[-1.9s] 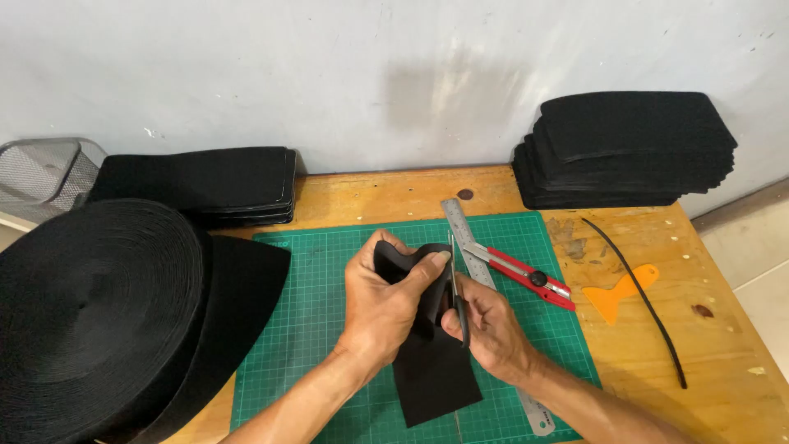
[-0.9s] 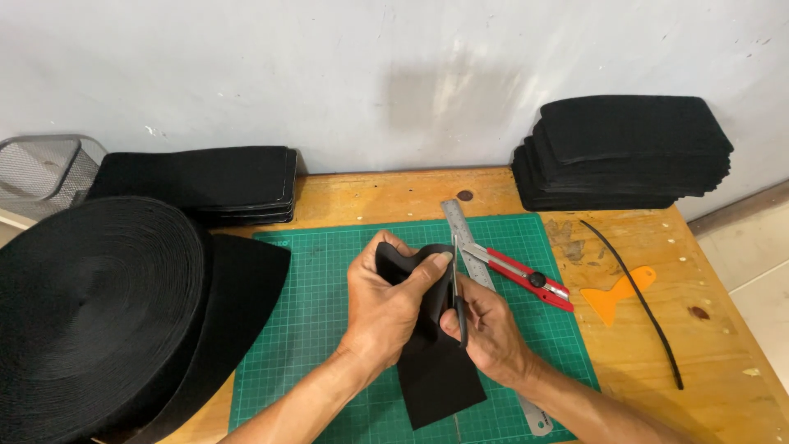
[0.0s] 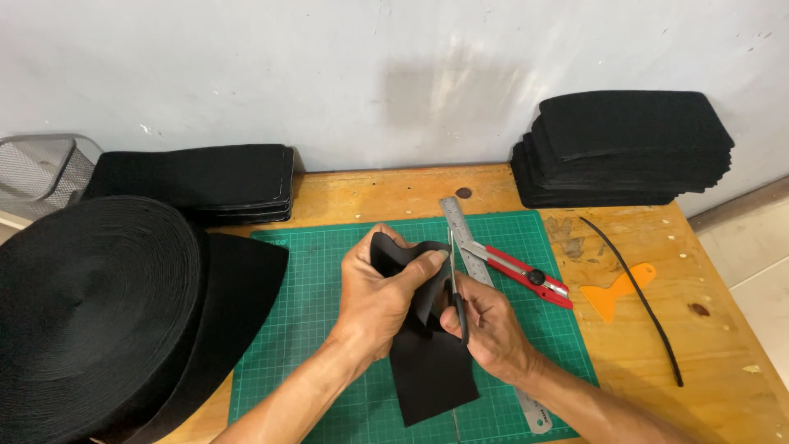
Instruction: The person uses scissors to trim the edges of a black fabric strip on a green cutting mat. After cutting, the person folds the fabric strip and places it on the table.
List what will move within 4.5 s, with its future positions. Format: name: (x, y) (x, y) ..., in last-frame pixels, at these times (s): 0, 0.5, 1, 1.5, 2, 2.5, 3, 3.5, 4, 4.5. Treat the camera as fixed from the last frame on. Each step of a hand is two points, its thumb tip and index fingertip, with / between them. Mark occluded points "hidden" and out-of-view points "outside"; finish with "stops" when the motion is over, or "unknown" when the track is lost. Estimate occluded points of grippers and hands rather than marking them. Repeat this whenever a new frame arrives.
black fabric strip: (423, 331) (417, 327) (415, 327) (403, 321) (390, 318) (386, 316) (381, 315) stops
left hand: (438, 253)/(402, 266) (436, 250)/(395, 265) (437, 250)/(394, 264) (435, 251)/(393, 264) (432, 251)/(384, 258) (430, 252)/(393, 257) stops

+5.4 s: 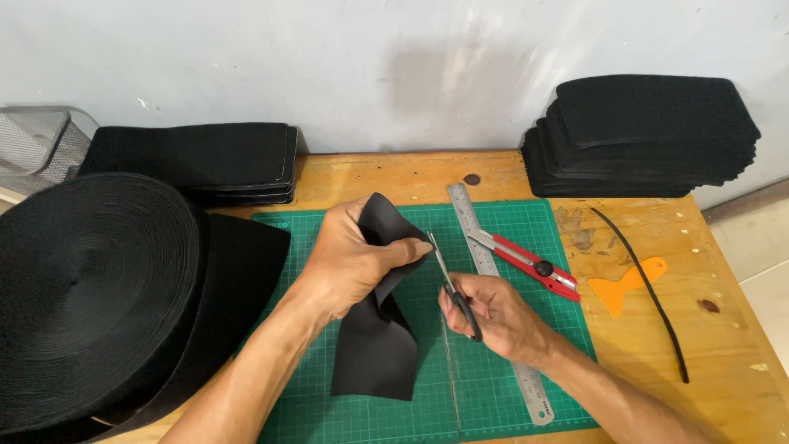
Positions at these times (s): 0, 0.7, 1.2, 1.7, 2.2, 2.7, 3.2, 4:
black-handled scissors: (449, 282) (450, 283) (450, 282) (449, 283) (448, 284) (472, 267) (466, 265) (459, 275)
black fabric strip: (378, 303) (384, 306) (387, 304) (381, 303) (376, 300) (387, 297) (423, 313) (426, 315)
right hand: (451, 310)/(450, 323) (456, 304)/(449, 320) (466, 304)/(452, 321) (456, 313)/(452, 322) (440, 318)/(454, 326) (458, 290)/(467, 307) (454, 291)/(448, 301) (444, 295)/(449, 306)

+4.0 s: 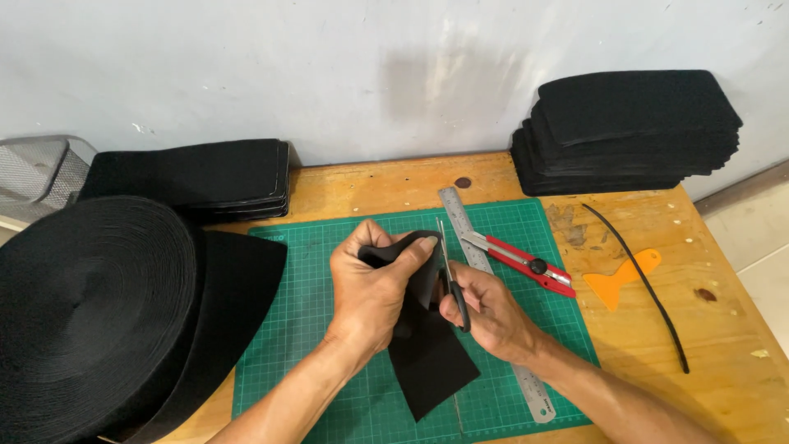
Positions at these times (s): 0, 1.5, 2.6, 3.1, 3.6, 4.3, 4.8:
black fabric strip: (419, 319) (406, 317) (410, 319) (412, 319) (402, 317) (399, 316) (393, 314)

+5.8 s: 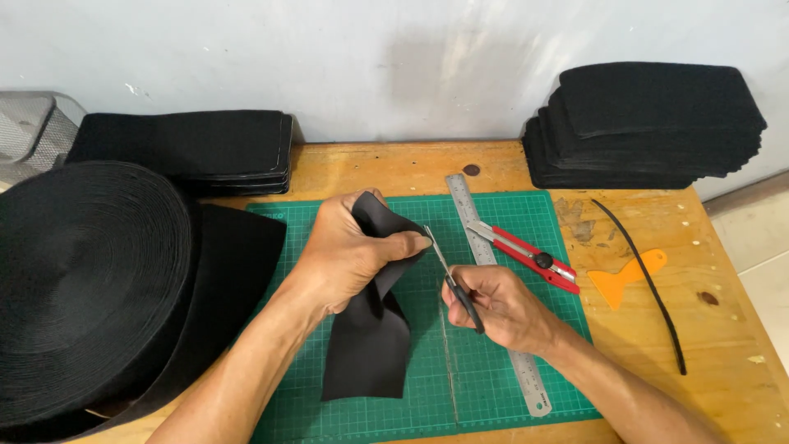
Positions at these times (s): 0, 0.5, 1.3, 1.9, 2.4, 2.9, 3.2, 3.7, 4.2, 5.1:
black-handled scissors: (449, 276) (448, 277) (478, 253) (522, 223) (499, 218) (483, 241) (486, 237) (485, 236) (489, 239) (454, 265)
black fabric strip: (374, 298) (372, 298) (378, 285) (407, 304) (394, 314) (393, 331) (429, 293) (357, 270) (383, 296) (374, 278)
left hand: (427, 241)/(397, 238) (427, 243)/(397, 239) (416, 219)/(391, 219) (438, 229)/(424, 221) (429, 240)/(427, 239) (447, 278)/(452, 278) (425, 255)/(421, 242) (470, 305)/(442, 253) (465, 279)/(463, 271) (419, 223)/(420, 235)
right hand: (440, 311)/(454, 318) (439, 312)/(454, 320) (471, 277)/(473, 295) (494, 249)/(492, 256) (479, 255)/(503, 226) (458, 274)/(482, 242) (461, 263)/(486, 237) (463, 262)/(486, 241) (460, 268)/(485, 245) (453, 293)/(466, 307)

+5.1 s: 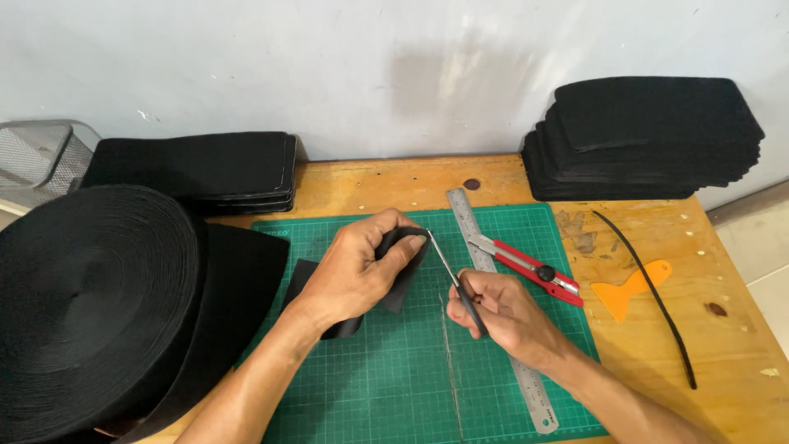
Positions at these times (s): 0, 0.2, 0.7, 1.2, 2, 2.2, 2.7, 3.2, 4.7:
black fabric strip: (376, 294) (382, 293) (381, 297) (384, 300) (405, 317) (405, 317) (403, 317) (396, 319) (370, 305)
left hand: (419, 239)/(420, 251) (423, 241)/(423, 255) (424, 241)/(425, 259) (420, 248)/(432, 259) (441, 247)/(440, 265) (439, 247)/(438, 265) (440, 248)/(440, 268) (440, 249)/(439, 269) (425, 255)/(426, 267)
right hand: (455, 307)/(468, 322) (452, 309)/(480, 330) (447, 310)/(482, 330) (439, 309)/(456, 328) (456, 304)/(454, 325) (450, 304)/(458, 326) (455, 304)/(456, 329) (444, 306)/(458, 329) (444, 320)/(451, 335)

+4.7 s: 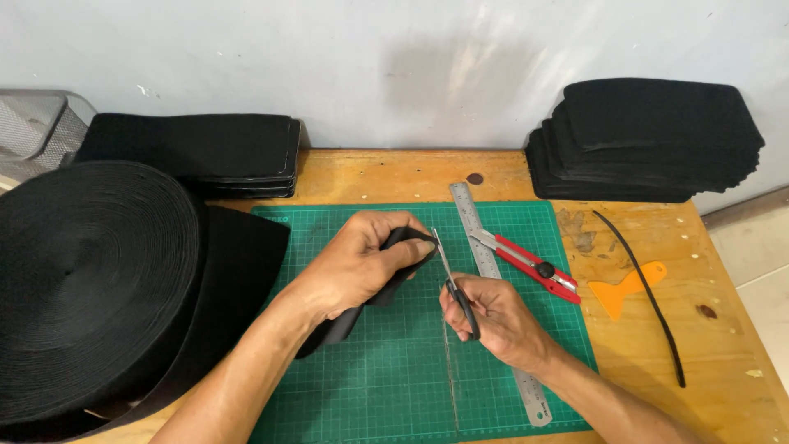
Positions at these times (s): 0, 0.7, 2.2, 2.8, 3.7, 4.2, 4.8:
black-handled scissors: (451, 281) (448, 285) (459, 283) (491, 255) (473, 274) (462, 276) (460, 279)
black fabric strip: (375, 294) (364, 290) (361, 293) (400, 313) (388, 294) (387, 296) (381, 297)
left hand: (433, 246)/(433, 258) (422, 253)/(419, 268) (412, 256)/(415, 266) (453, 270)/(457, 269) (430, 247)/(436, 248) stops
right hand: (446, 312)/(452, 327) (444, 317)/(451, 329) (456, 303)/(461, 327) (463, 283)/(479, 258) (465, 301)/(475, 317) (457, 306)/(463, 322) (449, 311)/(463, 322)

